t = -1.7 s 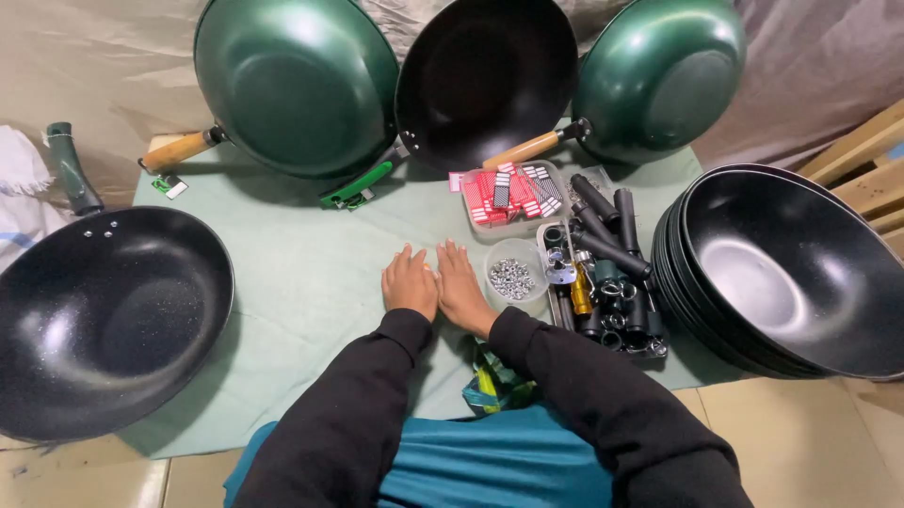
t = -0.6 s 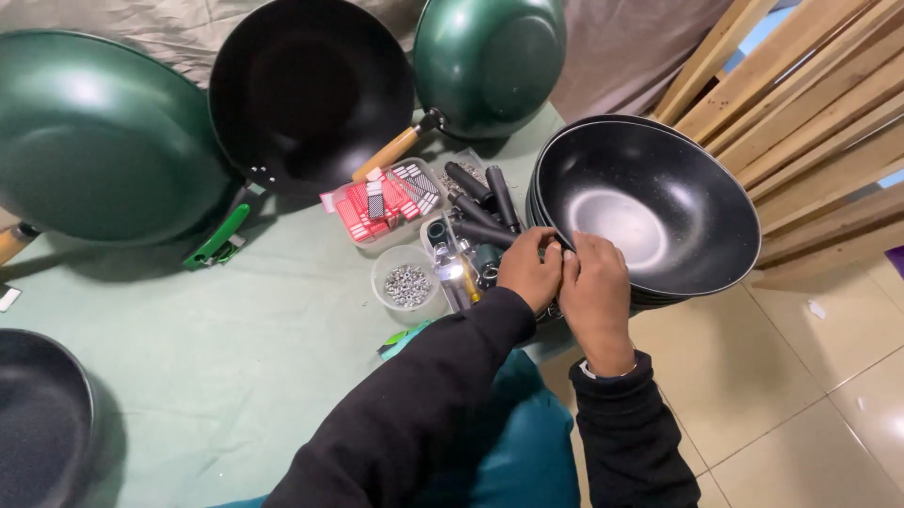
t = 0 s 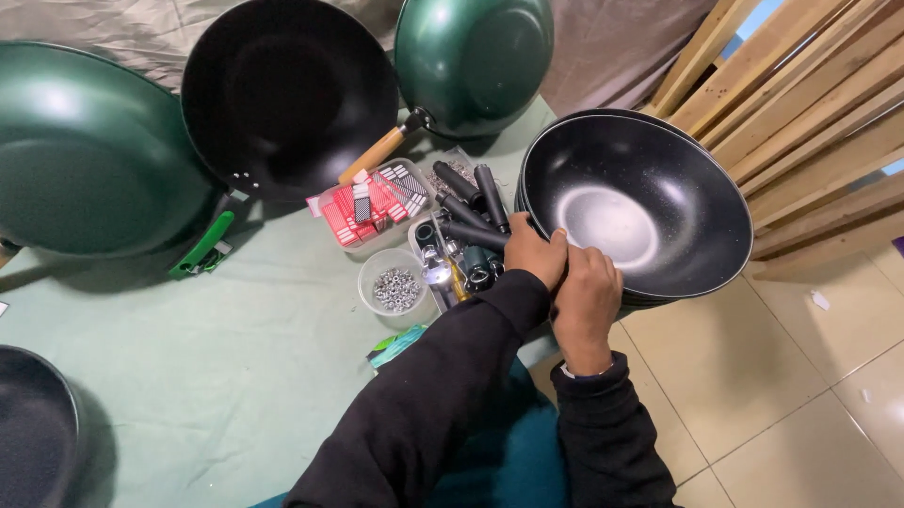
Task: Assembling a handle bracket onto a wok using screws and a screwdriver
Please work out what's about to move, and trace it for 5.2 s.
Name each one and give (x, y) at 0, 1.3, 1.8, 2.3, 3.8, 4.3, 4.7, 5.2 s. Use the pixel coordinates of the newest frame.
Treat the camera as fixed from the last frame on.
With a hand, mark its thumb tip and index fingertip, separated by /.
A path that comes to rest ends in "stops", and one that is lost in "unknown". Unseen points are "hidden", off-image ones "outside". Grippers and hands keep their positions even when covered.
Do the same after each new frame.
black wok without a handle: (637, 203) (630, 185) (601, 166) (386, 224) (243, 346) stops
left hand: (560, 231)/(528, 217) (557, 246)/(527, 207) (513, 276)/(474, 233) (349, 366)/(306, 345) (241, 446)/(205, 449) (219, 443)/(173, 450) (192, 418)/(158, 415) (160, 408)/(147, 396)
right hand: (567, 265)/(565, 254) (628, 281)/(587, 286) (564, 297)/(552, 296) (424, 364)/(415, 383) (310, 417)/(323, 389) (292, 442)/(284, 382) (285, 446)/(307, 430) (278, 461)/(273, 442)

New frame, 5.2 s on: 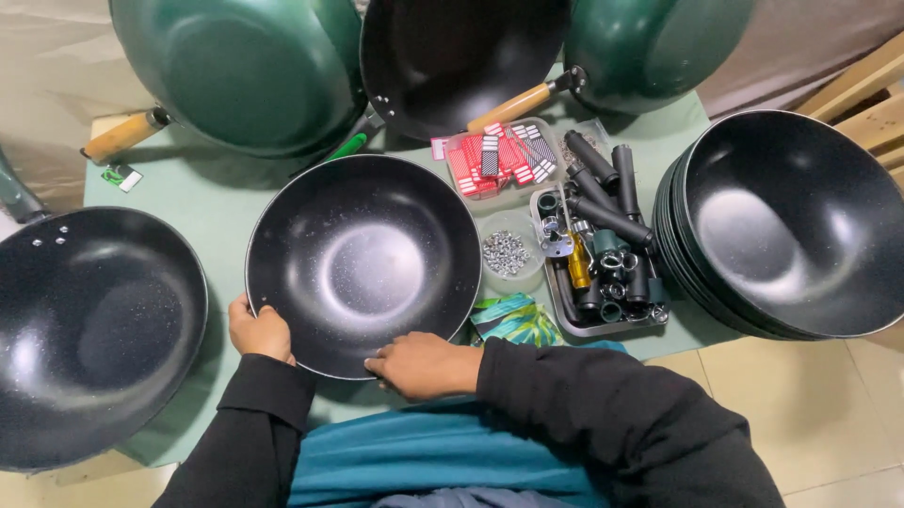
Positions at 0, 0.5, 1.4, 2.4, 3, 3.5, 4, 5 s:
shiny metal handle bracket: (557, 241) (557, 241) (557, 241) hidden hidden hidden (537, 186) (392, 274)
left hand: (263, 307)/(254, 292) (262, 297)/(253, 286) (258, 295)/(245, 274) (266, 289)/(248, 260) (321, 289)/(324, 263) (366, 292)/(374, 269) (425, 282)/(427, 254) (387, 276)/(391, 275)
right hand: (383, 386)/(375, 367) (423, 366)/(439, 362) (440, 344)/(454, 347) (545, 231)/(541, 232) (556, 248)/(551, 225) (561, 197)/(561, 212) (567, 183)/(555, 177) (418, 277)/(407, 260)

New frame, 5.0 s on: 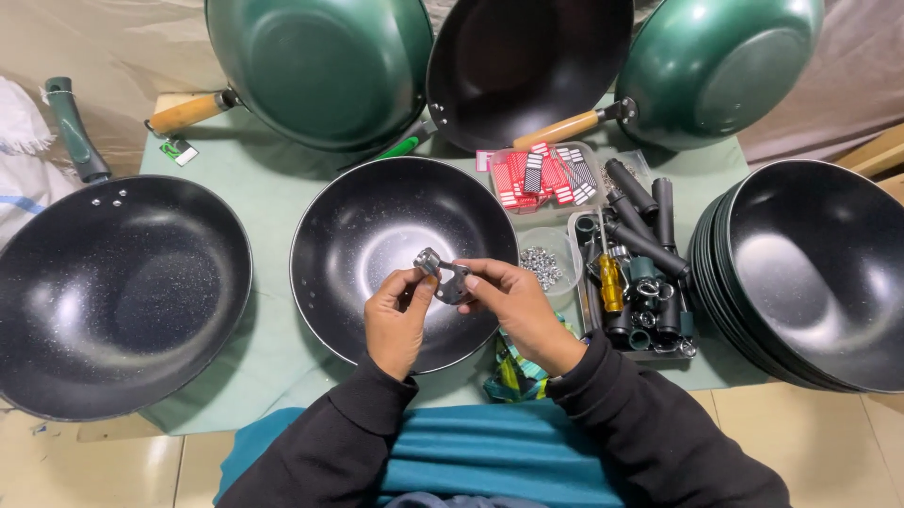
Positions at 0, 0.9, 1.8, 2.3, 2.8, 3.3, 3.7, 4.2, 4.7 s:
shiny metal handle bracket: (441, 274) (461, 280) (434, 277) (452, 281) (451, 292) (429, 278) (427, 274) stops
left hand: (434, 275)/(437, 274) (447, 291)/(453, 288) (431, 280)/(431, 275) (445, 290)/(441, 274) (463, 305)/(453, 291) (435, 277)/(430, 280) (433, 276)/(429, 271) (424, 286)/(418, 260) (424, 281)/(415, 269)
right hand: (464, 279)/(454, 263) (451, 294)/(454, 262) (458, 281)/(453, 266) (472, 270)/(451, 263) (465, 280)/(453, 288) (452, 288)/(448, 285) (457, 279)/(450, 277) (446, 272)/(437, 268) (446, 280)/(442, 277)

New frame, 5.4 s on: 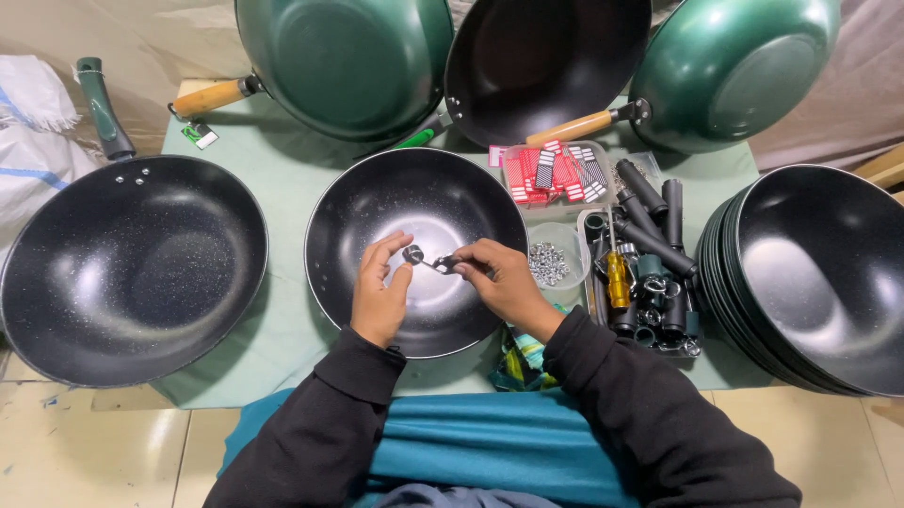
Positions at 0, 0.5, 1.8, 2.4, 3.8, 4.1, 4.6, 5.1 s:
shiny metal handle bracket: (429, 261) (431, 272) (287, 278) (298, 282) (290, 275) stops
left hand: (407, 271)/(414, 239) (441, 277)/(438, 267) (296, 280)/(296, 277) (307, 274)/(308, 267) (302, 267)/(300, 278) (301, 271)/(292, 280) (305, 266)/(303, 272) (306, 263)/(304, 273)
right hand: (456, 262)/(450, 261) (454, 265)/(443, 263) (454, 317)/(452, 310) (463, 335)/(461, 309) (461, 320)/(462, 302) (460, 320)/(461, 302) (462, 319)/(461, 301) (482, 265)/(476, 247)

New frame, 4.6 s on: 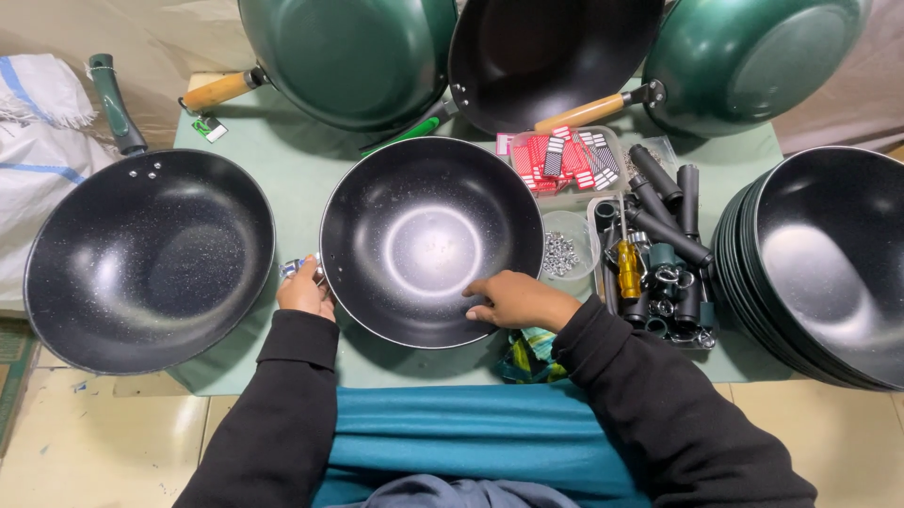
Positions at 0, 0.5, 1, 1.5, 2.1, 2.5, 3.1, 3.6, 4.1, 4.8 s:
right hand: (469, 311)/(469, 293) (489, 256)/(483, 239) (523, 229)/(522, 213) (525, 230)/(524, 219) (524, 227)/(520, 216) (526, 227)/(522, 216) (566, 220)/(560, 217) (549, 252)/(550, 249) (552, 243)/(555, 247) (560, 237)/(561, 235)

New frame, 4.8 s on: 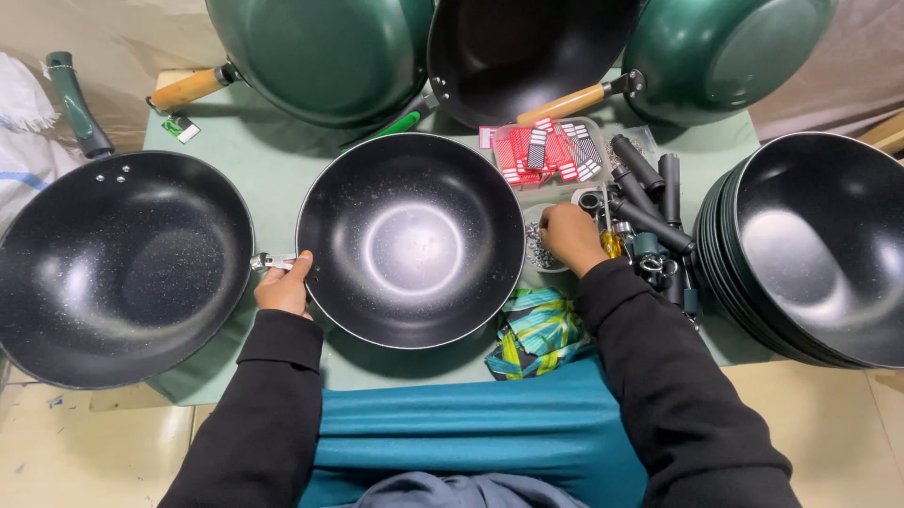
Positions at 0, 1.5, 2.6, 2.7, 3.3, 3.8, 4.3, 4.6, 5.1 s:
shiny metal handle bracket: (275, 262) (240, 258) (261, 258) (261, 259) (277, 264) (269, 266) (255, 279) (248, 288) (261, 283)
small silver screw: hidden hidden (396, 214) (398, 212) (375, 228) (359, 239) hidden hidden hidden
left hand: (308, 256)/(300, 260) (262, 251)/(259, 242) (284, 255)/(281, 249) (284, 256)/(281, 250) (296, 258)/(293, 257) (293, 259)/(293, 259) (279, 270)/(277, 266) (266, 283)/(269, 278) (254, 296)/(254, 285)
right hand: (545, 230)/(545, 228) (552, 204)/(558, 204) (398, 213)/(401, 215) (400, 211)/(405, 212) (369, 232)/(363, 211) (357, 240)/(365, 243) (270, 281)/(276, 281) (236, 313)/(239, 312) (225, 327)/(220, 331)

